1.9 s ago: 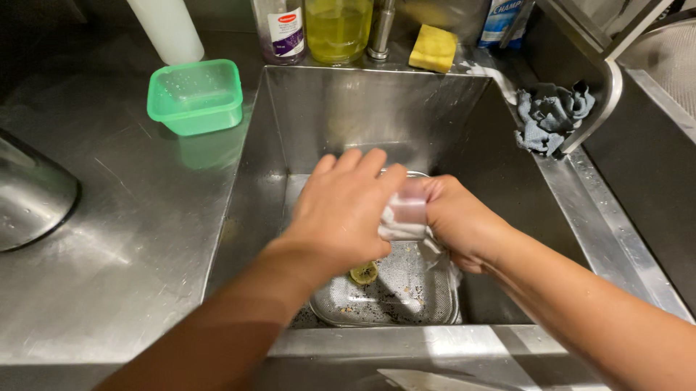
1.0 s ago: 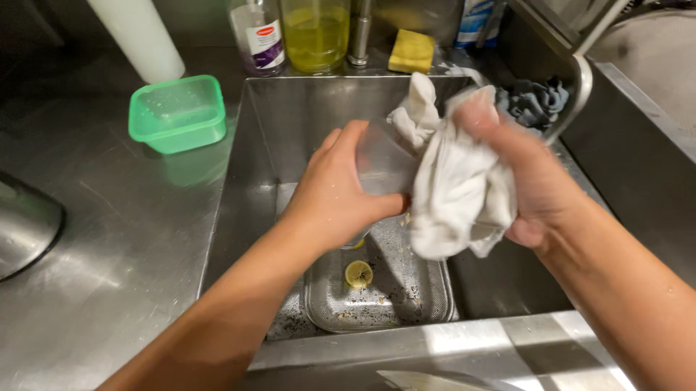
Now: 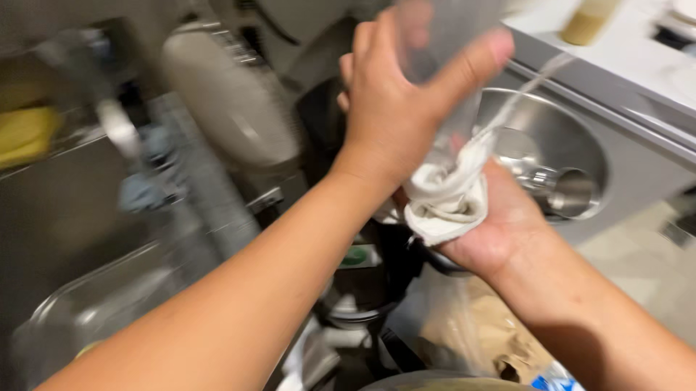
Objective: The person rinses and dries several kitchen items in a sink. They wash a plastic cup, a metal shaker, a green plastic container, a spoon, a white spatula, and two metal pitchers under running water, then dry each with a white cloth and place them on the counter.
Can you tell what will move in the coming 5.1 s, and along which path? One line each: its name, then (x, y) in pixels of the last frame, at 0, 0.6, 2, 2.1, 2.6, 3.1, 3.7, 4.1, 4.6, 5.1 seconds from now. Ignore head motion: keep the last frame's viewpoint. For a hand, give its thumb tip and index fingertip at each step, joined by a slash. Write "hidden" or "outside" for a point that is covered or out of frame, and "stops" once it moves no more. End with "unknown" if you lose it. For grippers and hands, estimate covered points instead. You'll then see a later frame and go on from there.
clear plastic cup: (448, 65) (536, 171) hidden hidden hidden hidden hidden hidden hidden hidden
white cloth: (448, 195) (568, 267) outside outside outside outside outside outside outside (444, 197)
green plastic container: hidden hidden outside outside outside outside outside outside outside (406, 101)
left hand: (492, 68)/(428, 25) (514, 186)/(574, 173) outside outside outside outside outside outside outside (417, 56)/(434, 101)
right hand: (455, 117)/(407, 121) (621, 233)/(590, 222) outside outside outside outside outside outside outside (407, 146)/(423, 150)

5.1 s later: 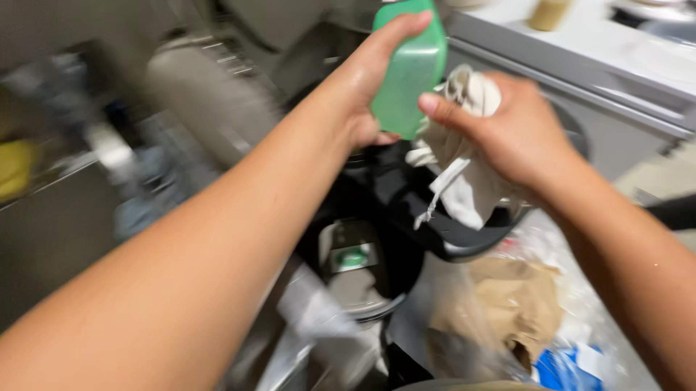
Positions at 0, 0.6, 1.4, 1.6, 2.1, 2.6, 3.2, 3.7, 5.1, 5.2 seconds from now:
white cloth: (462, 152) (445, 148) outside outside outside outside outside (15, 385) (109, 258) (160, 257)
green plastic container: (409, 67) (425, 104) hidden hidden hidden hidden hidden hidden hidden hidden
left hand: (410, 23)/(428, 66) (445, 33)/(427, 59) unknown
right hand: (420, 109)/(432, 112) (460, 104)/(444, 108) outside outside outside outside outside outside (36, 254)/(49, 276) (96, 247)/(97, 277)

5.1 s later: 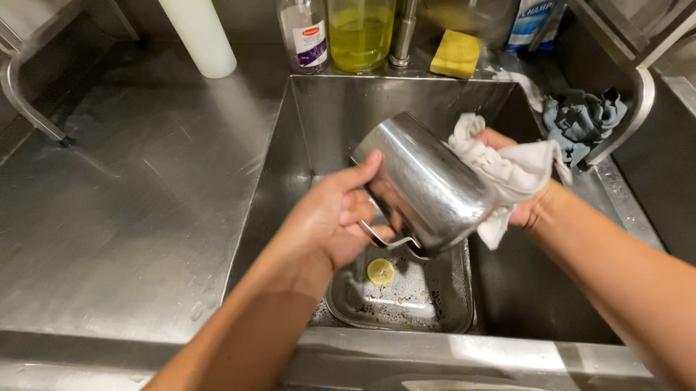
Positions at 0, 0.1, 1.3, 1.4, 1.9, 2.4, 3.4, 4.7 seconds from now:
white cloth: (509, 174) (522, 200) (479, 137) (440, 153) (500, 151) (490, 182) (418, 158) (405, 283)
steel pitcher with handle: (424, 182) (449, 178) (381, 186) (392, 191) (365, 171) (399, 203) (375, 198) (362, 179)
left hand: (375, 147)/(378, 167) (376, 148)/(378, 174) (398, 199)/(379, 186) (412, 201)/(392, 182) (407, 188)/(384, 184) (417, 152)/(399, 133) (346, 102)/(342, 145) (292, 100)/(306, 137)
right hand: (475, 134)/(459, 152) (486, 156)/(465, 175) (468, 134)/(465, 103) (442, 159)/(436, 109) (487, 128)/(468, 130) (458, 159)/(445, 138) (402, 135)/(399, 134) (438, 194)/(372, 229)

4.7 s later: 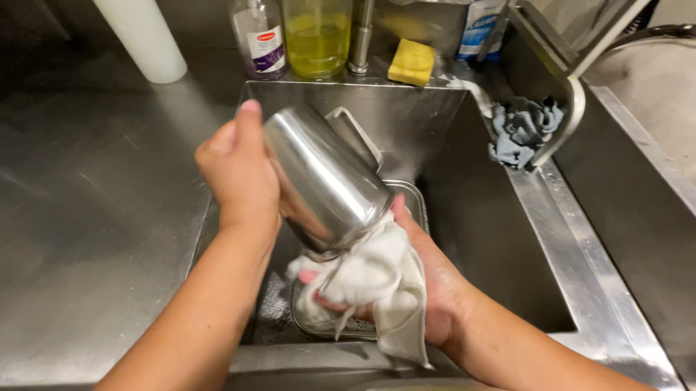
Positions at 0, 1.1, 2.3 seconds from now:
white cloth: (372, 280) outside outside
steel pitcher with handle: (324, 179) outside outside
left hand: (251, 100)/(268, 139) outside outside
right hand: (401, 192)/(338, 228) outside outside

